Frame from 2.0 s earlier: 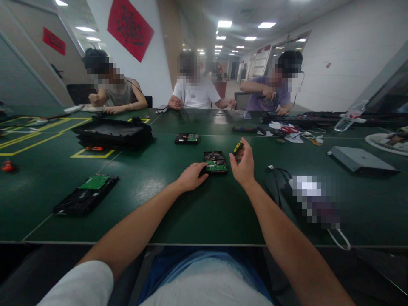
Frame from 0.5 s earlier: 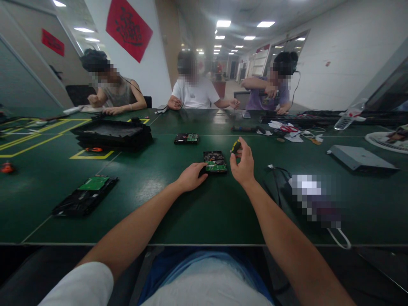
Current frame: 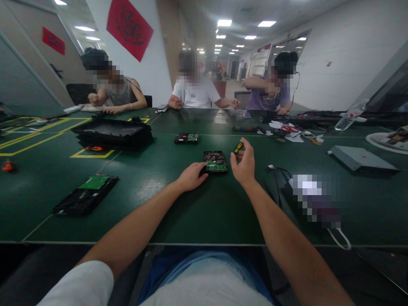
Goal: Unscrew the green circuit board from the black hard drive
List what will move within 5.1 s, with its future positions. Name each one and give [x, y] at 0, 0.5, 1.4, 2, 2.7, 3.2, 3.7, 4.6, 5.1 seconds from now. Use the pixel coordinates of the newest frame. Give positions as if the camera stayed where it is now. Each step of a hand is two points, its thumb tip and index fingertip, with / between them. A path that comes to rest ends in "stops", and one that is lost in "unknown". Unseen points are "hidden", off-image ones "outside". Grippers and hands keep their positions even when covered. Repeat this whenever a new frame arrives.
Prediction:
green and yellow screwdriver: [237, 150] [236, 149] [240, 145] [244, 145] [242, 143] [244, 147] stops
left hand: [207, 174]/[209, 163] [207, 174]/[209, 163] [212, 173]/[211, 163] [214, 171]/[214, 162] [211, 171]/[215, 158] [212, 171]/[214, 160] [210, 172]/[213, 161] [203, 156]/[205, 156] [208, 163]/[211, 161]
right hand: [233, 154]/[242, 138] [233, 153]/[241, 138] [237, 146]/[236, 137] [243, 149]/[246, 137] [242, 152]/[247, 133] stops

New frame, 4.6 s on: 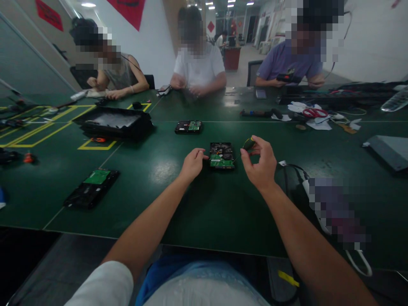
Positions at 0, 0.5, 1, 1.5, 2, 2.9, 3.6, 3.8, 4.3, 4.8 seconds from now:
left hand: [201, 152]/[204, 151] [207, 160]/[210, 158] stops

